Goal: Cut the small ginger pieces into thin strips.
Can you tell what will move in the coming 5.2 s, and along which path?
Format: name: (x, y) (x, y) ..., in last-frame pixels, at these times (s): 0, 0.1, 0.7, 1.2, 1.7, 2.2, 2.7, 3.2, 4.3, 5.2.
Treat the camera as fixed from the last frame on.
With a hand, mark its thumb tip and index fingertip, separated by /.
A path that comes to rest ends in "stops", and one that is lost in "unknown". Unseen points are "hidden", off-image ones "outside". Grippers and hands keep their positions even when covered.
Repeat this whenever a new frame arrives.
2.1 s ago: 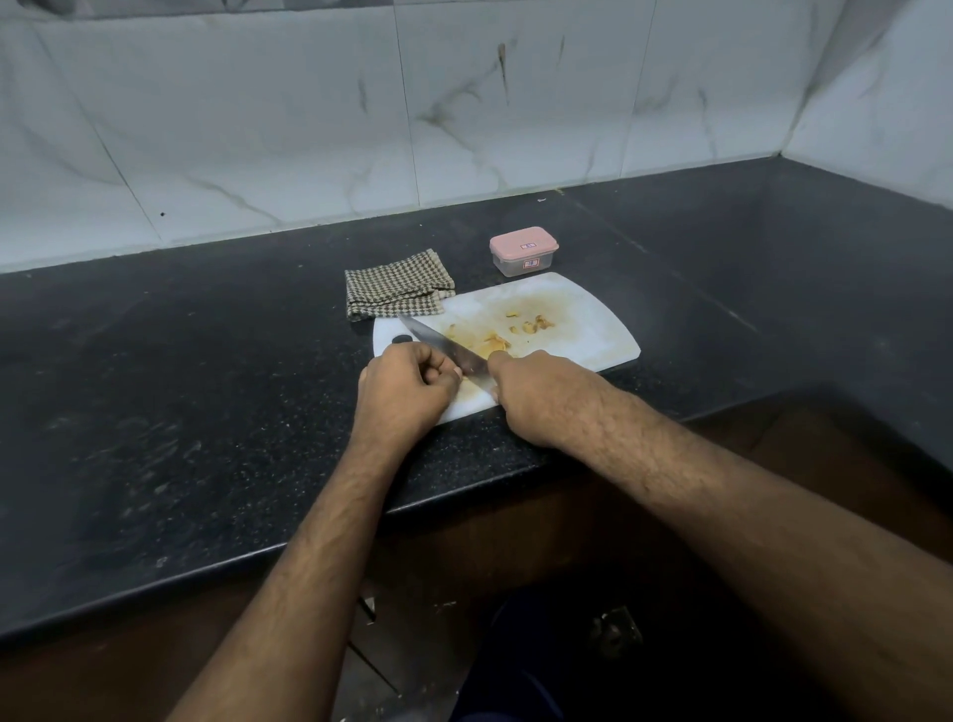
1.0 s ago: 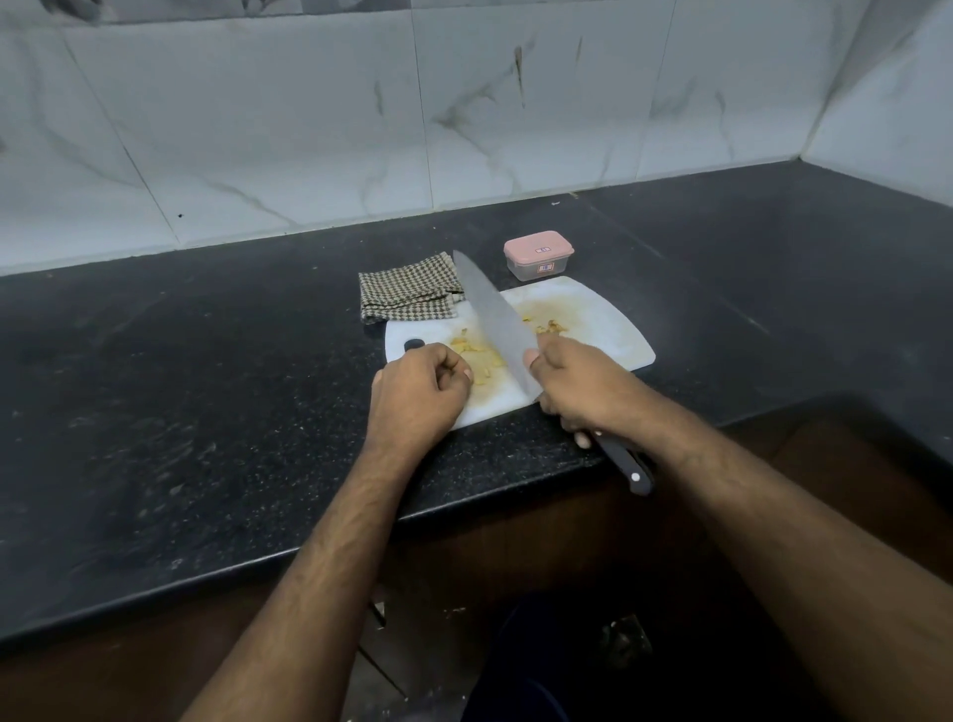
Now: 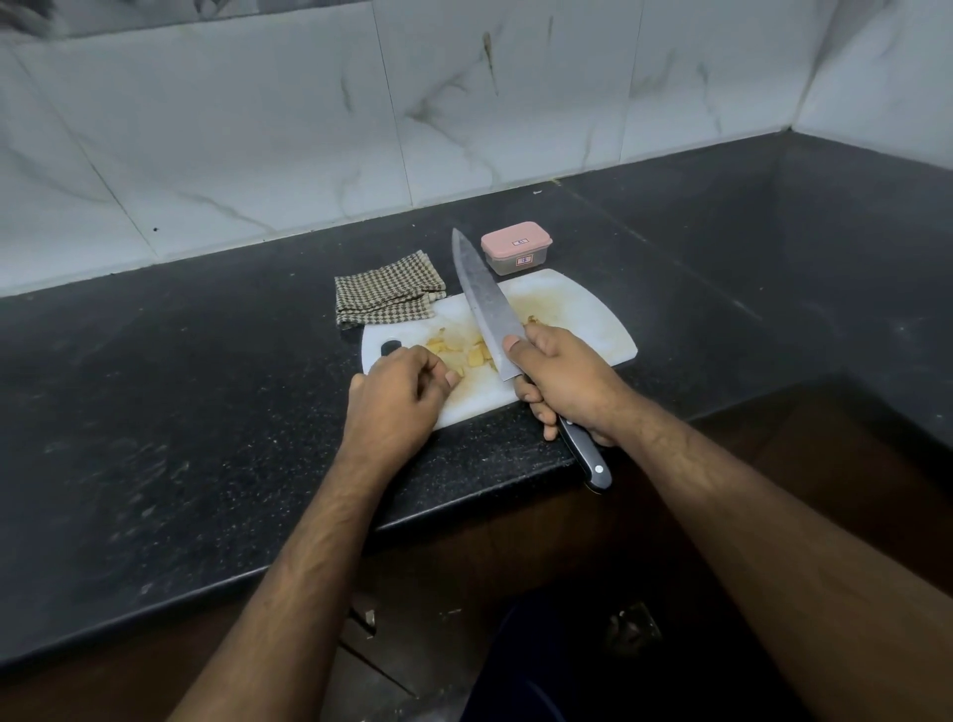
black-handled chef's knife: (511, 348) (512, 348) (514, 347) (514, 346) (523, 342) (524, 339) (523, 339) (524, 339) (518, 349) (475, 372)
left hand: (455, 366)/(444, 380) (448, 364)/(439, 375) (432, 372)/(444, 360) (439, 372)/(438, 361) (435, 337)/(437, 338) (462, 351)/(454, 342) (460, 342)/(451, 347) (476, 357)/(469, 343) (435, 367)/(440, 370) (451, 375)/(441, 374)
right hand: (505, 337)/(494, 351) (506, 337)/(495, 349) (509, 335)/(504, 354) (509, 334)/(500, 350) (517, 330)/(509, 352) (517, 327)/(510, 350) (517, 327)/(509, 348) (518, 327)/(510, 349) (511, 343)/(499, 329) (482, 376)/(493, 387)

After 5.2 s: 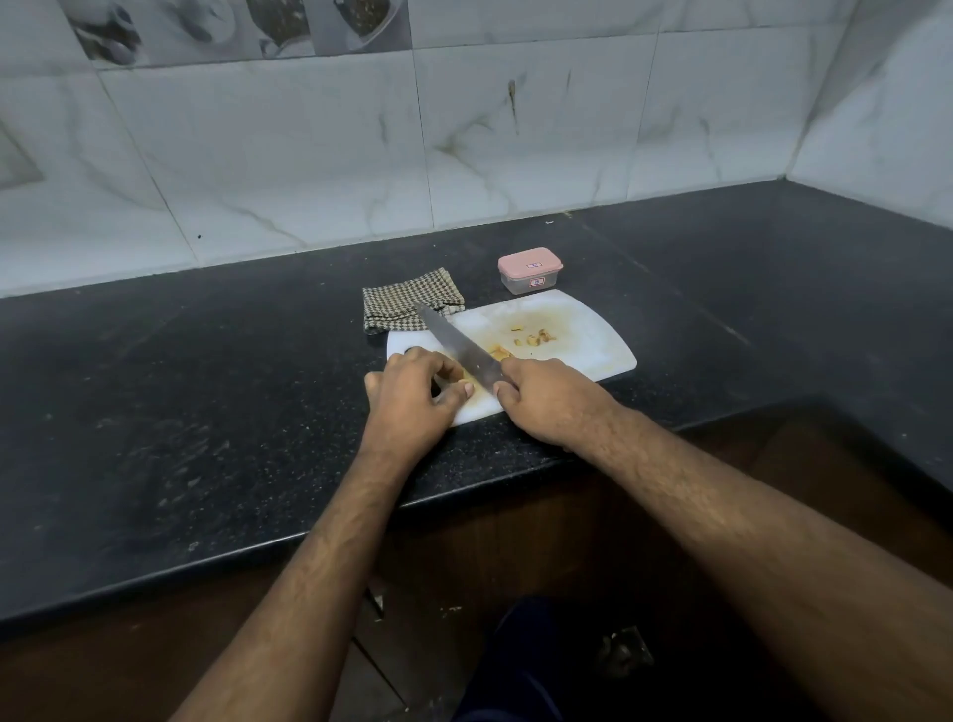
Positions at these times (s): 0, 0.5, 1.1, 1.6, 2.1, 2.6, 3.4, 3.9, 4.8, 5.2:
right hand: (498, 379)/(507, 390) (491, 383)/(495, 385) (492, 393)/(482, 379) (490, 386)/(496, 387) (489, 385)/(492, 382) (497, 399)/(481, 377) (492, 391)/(487, 379) (493, 393)/(481, 378) (494, 392)/(492, 381) (493, 394)/(483, 377)

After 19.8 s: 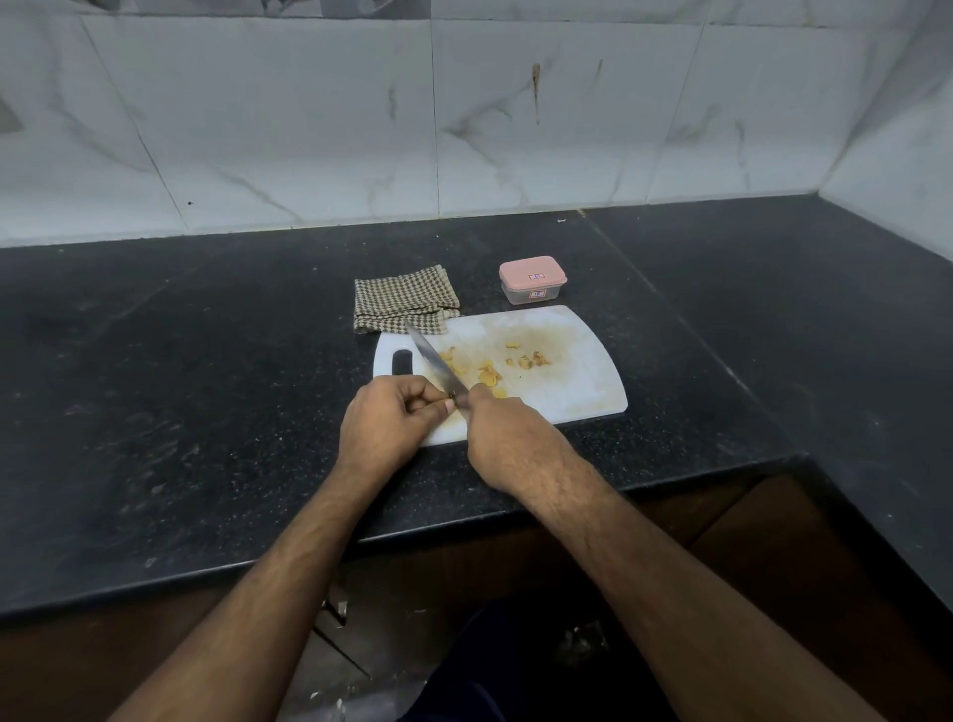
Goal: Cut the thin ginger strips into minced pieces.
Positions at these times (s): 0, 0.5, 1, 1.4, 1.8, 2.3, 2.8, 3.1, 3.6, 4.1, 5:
black-handled chef's knife: (459, 393) (462, 395) (459, 396) (460, 394) (457, 393) (455, 392) (456, 396) (463, 400) (455, 398) (471, 393) (482, 376)
right hand: (483, 426)/(465, 395) (485, 426)/(476, 405) (486, 428)/(469, 401) (481, 428)/(469, 398) (480, 430)/(463, 398) (476, 425)/(467, 397) (481, 434)/(472, 397) (484, 421)/(476, 397) (479, 434)/(471, 401) (486, 404)/(488, 392) (473, 375)/(485, 383)

